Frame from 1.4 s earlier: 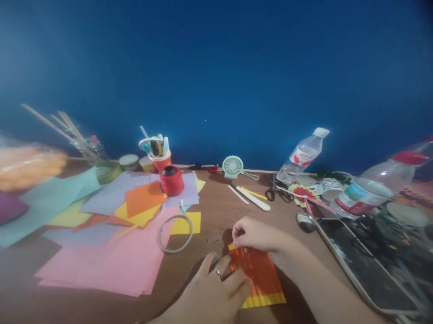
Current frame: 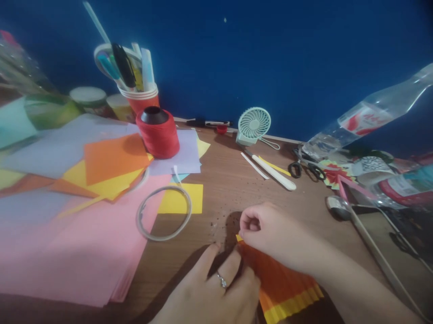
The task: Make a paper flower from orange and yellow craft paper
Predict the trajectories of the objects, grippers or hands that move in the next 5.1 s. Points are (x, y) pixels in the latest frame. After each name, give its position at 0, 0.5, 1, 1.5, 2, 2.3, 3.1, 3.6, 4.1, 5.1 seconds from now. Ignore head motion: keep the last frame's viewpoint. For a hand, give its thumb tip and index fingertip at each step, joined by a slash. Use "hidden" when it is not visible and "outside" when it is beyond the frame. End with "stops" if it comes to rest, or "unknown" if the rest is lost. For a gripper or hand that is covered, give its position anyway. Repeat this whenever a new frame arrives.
orange pleated paper with yellow trim: (278, 281) (279, 280) (279, 282) (279, 282) (279, 282) (279, 283) (279, 283) (248, 259) (237, 256) (237, 251)
yellow paper strip: (240, 238) (240, 238) (240, 239) hidden hidden hidden hidden (230, 214) (230, 215) (240, 214)
left hand: (246, 297)/(255, 274) (247, 297)/(259, 273) (246, 298)/(258, 272) (248, 298)/(257, 272) (249, 297)/(259, 274) (248, 298)/(259, 273) (248, 300)/(259, 280) (224, 213)/(227, 216) (217, 212)/(219, 223) (219, 211)/(220, 222)
right hand: (248, 235)/(247, 240) (244, 234)/(248, 241) (245, 233)/(247, 240) (247, 234)/(247, 241) (248, 234)/(247, 241) (248, 234)/(247, 241) (247, 233)/(248, 241) (238, 217)/(236, 220) (238, 218)/(235, 218) (237, 214)/(236, 221)

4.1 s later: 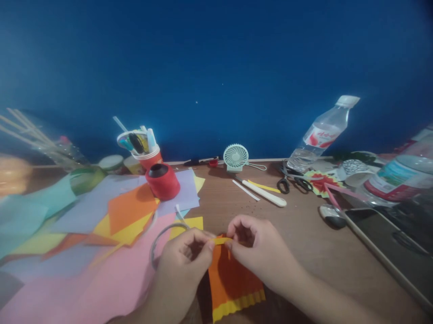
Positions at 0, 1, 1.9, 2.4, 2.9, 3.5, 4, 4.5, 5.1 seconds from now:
yellow paper strip: (225, 241) (233, 240) (236, 241) (237, 242) (237, 241) (234, 243) (231, 239) (230, 240) (228, 241)
left hand: (213, 241)/(217, 250) (215, 239)/(217, 250) (213, 241)/(217, 254) (214, 243)/(217, 256) (213, 245)/(216, 255) (215, 246)/(213, 256) (212, 244)/(208, 258) (212, 246)/(208, 260) (211, 245)/(207, 256)

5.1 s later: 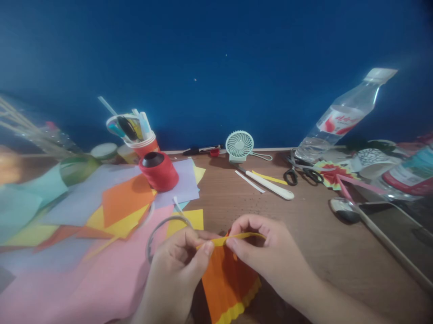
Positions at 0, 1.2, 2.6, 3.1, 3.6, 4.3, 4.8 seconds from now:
orange pleated paper with yellow trim: (229, 279) (227, 277) (223, 275) (224, 278) (220, 271) (224, 270) (224, 270)
yellow paper strip: (229, 238) (225, 237) (221, 241) (222, 243) (215, 237) (217, 241) (217, 243)
left hand: (210, 242)/(205, 254) (208, 239)/(202, 254) (217, 242)/(201, 263) (219, 245)/(203, 266) (210, 238)/(196, 258) (216, 244)/(199, 261) (216, 247)/(198, 264)
right hand: (233, 242)/(234, 246) (230, 235)/(236, 240) (233, 237)/(229, 242) (233, 239)/(231, 244) (233, 230)/(233, 233) (234, 232)/(236, 233) (236, 235)/(238, 237)

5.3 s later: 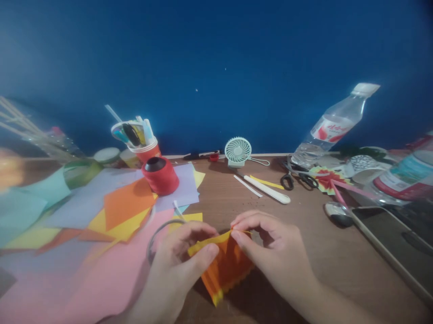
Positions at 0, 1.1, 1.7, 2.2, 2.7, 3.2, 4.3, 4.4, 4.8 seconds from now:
orange pleated paper with yellow trim: (225, 265) (230, 289) (229, 291) (227, 292) (227, 294) (229, 294) (227, 290) (227, 290) (232, 286)
yellow paper strip: (218, 238) (224, 246) (221, 246) (222, 246) (222, 248) (221, 249) (225, 247) (224, 247) (224, 243)
left hand: (216, 243)/(215, 233) (226, 250)/(227, 259) (222, 248)/(217, 266) (220, 246)/(224, 257) (221, 251)/(219, 261) (225, 251)/(227, 252) (221, 251)/(224, 260) (220, 251)/(223, 262) (219, 247)/(218, 260)
right hand: (238, 234)/(235, 236) (233, 247)/(226, 249) (230, 242)/(225, 241) (230, 243)/(225, 240) (229, 247)/(224, 243) (231, 246)/(225, 243) (230, 245)/(239, 216) (230, 242)/(239, 215) (240, 223)/(239, 208)

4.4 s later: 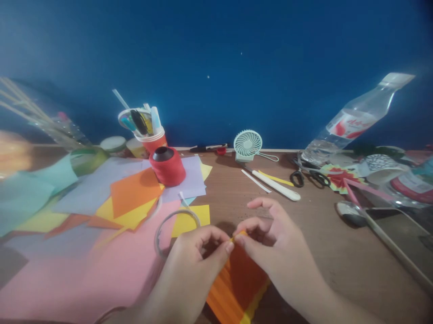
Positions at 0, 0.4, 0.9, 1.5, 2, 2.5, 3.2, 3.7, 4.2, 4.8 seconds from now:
orange pleated paper with yellow trim: (237, 283) (241, 279) (251, 265) (240, 238) (231, 243) (228, 243) (225, 246) (236, 248) (237, 246) (230, 253)
yellow paper strip: (233, 239) (232, 236) (236, 229) (232, 201) (229, 206) (226, 207) (227, 216) (245, 218) (245, 216) (259, 255)
left hand: (228, 243)/(232, 254) (227, 240)/(226, 252) (226, 236)/(226, 254) (227, 228)/(231, 219) (214, 216)/(221, 209) (209, 217)/(217, 211) (208, 224)/(209, 214) (212, 219)/(215, 225) (214, 221)/(217, 221) (218, 231)/(222, 226)
right hand: (240, 235)/(250, 208) (251, 217)/(250, 202) (251, 214)/(256, 222) (256, 204)/(255, 207) (252, 217)/(254, 213) (254, 220)/(256, 223) (234, 241)/(240, 227) (245, 241)/(239, 215) (258, 215)/(244, 216) (241, 223)/(238, 217)

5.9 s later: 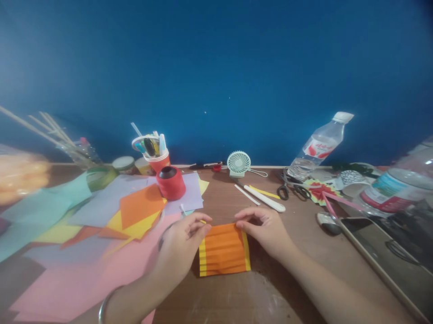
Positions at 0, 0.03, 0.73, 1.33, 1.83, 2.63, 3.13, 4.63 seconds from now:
orange pleated paper with yellow trim: (224, 248) (224, 247) (223, 246) (224, 237) (220, 237) (227, 254) (222, 237) (220, 250)
yellow paper strip: (246, 248) (246, 247) (245, 250) (245, 241) (241, 243) (250, 264) (244, 237) (241, 257)
left hand: (209, 227)/(210, 221) (210, 229)/(210, 223) (204, 229)/(210, 229) (210, 229)/(210, 224) (207, 225)/(207, 226) (212, 237)/(216, 233) (209, 225)/(208, 219) (210, 234)/(210, 235)
right hand: (236, 222)/(235, 218) (237, 222)/(235, 218) (244, 225)/(233, 230) (237, 226)/(233, 220) (237, 224)/(235, 225) (231, 239)/(227, 230) (239, 218)/(236, 212) (233, 235)/(230, 239)

